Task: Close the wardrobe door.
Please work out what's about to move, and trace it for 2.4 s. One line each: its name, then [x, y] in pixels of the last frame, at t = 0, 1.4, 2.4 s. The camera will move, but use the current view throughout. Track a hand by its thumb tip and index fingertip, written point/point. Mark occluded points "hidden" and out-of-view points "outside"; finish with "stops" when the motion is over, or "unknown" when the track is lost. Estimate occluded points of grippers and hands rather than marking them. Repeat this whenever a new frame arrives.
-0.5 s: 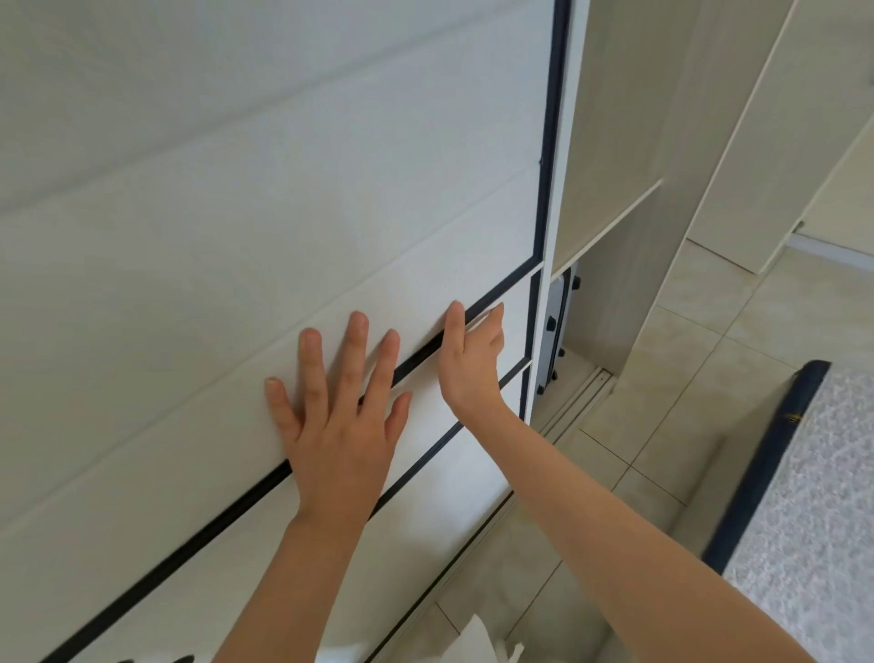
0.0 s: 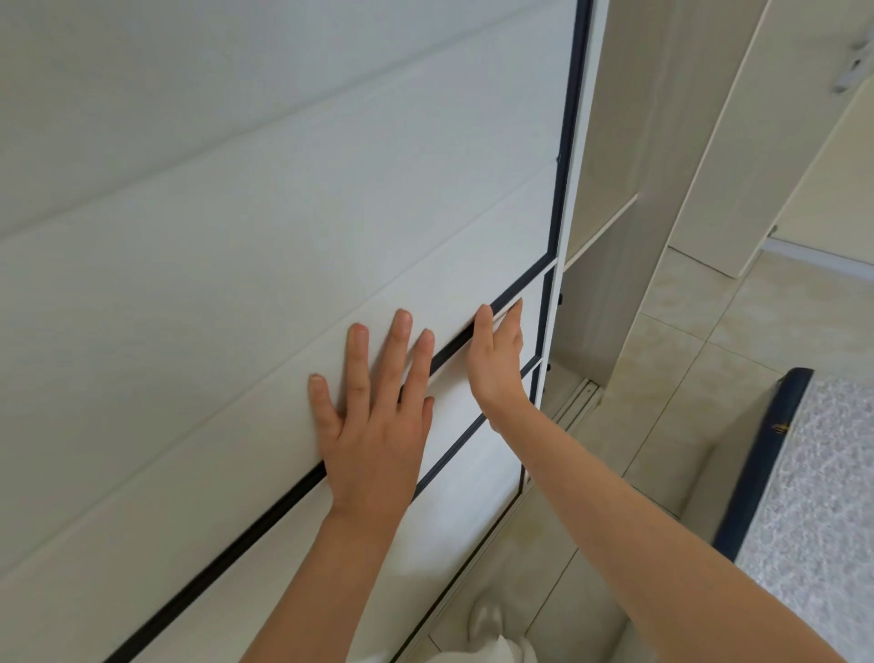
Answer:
white sliding wardrobe door with black trim: [321, 301] [552, 146] [591, 113]
left hand: [421, 385]/[422, 328] [618, 194]/[628, 160] [653, 165]/[666, 121]
right hand: [488, 305]/[522, 295] [649, 158]/[658, 162] [681, 126]/[688, 135]

